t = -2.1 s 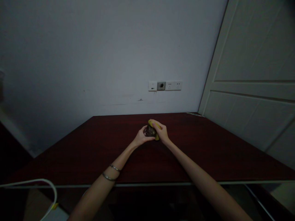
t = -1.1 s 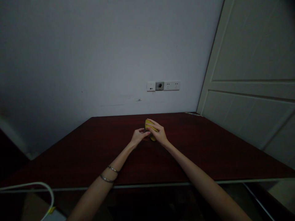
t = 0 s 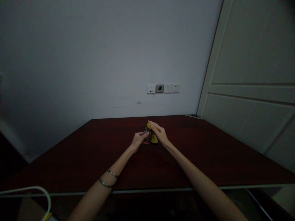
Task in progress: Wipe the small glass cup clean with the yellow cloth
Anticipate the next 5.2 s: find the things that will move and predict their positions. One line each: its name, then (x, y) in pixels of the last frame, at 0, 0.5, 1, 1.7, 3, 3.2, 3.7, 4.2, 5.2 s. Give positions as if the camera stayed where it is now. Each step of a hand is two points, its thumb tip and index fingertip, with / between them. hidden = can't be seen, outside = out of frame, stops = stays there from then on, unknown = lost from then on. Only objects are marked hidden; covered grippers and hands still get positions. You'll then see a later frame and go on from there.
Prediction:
left hand: (149, 133)/(150, 135) (148, 132)/(149, 134) (151, 135)/(149, 133) (148, 131)/(149, 134) (152, 140)/(150, 131) (152, 139)/(149, 130) (152, 140)/(148, 130) (152, 138)/(149, 131) (153, 137)/(149, 132)
right hand: (152, 127)/(148, 123) (152, 126)/(149, 122) (150, 130)/(147, 126) (150, 133)/(149, 122) (149, 133)/(147, 124) (148, 134)/(145, 130) (147, 132)/(145, 128) (149, 130)/(146, 127) (151, 128)/(149, 125)

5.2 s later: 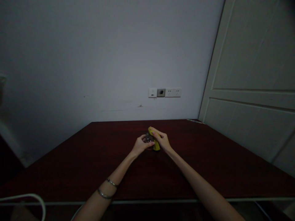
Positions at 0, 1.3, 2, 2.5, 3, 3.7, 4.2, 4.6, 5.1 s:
yellow cloth: (155, 139) (153, 137) (155, 139) (153, 136) (155, 138) (152, 134) (151, 135) (154, 136) (154, 136)
left hand: (154, 143)/(151, 137) (155, 145)/(151, 136) (151, 139)/(150, 135) (148, 134)/(151, 140) (152, 143)/(149, 133) (153, 146)/(147, 131) (152, 146)/(147, 131) unknown
right hand: (153, 133)/(150, 130) (150, 136)/(148, 133) (153, 133)/(150, 126) (147, 144)/(150, 128) (149, 134)/(151, 129) (150, 136)/(148, 131) (149, 139)/(146, 133) (150, 135)/(148, 131) (150, 136)/(147, 132)

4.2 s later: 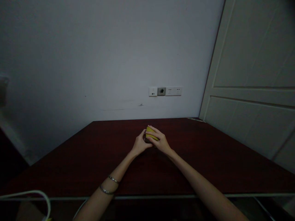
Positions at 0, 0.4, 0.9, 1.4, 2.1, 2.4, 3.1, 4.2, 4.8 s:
right hand: (149, 137)/(147, 132) (151, 133)/(149, 129) (150, 134)/(148, 131) (149, 138)/(146, 134) (153, 132)/(150, 128) (152, 135)/(149, 131) (151, 136)/(149, 131) (152, 137)/(150, 133) (152, 143)/(150, 125)

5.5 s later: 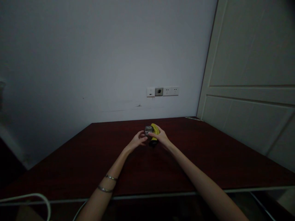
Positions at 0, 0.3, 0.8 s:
left hand: (146, 137)/(146, 132) (150, 141)/(147, 130) (151, 141)/(147, 132)

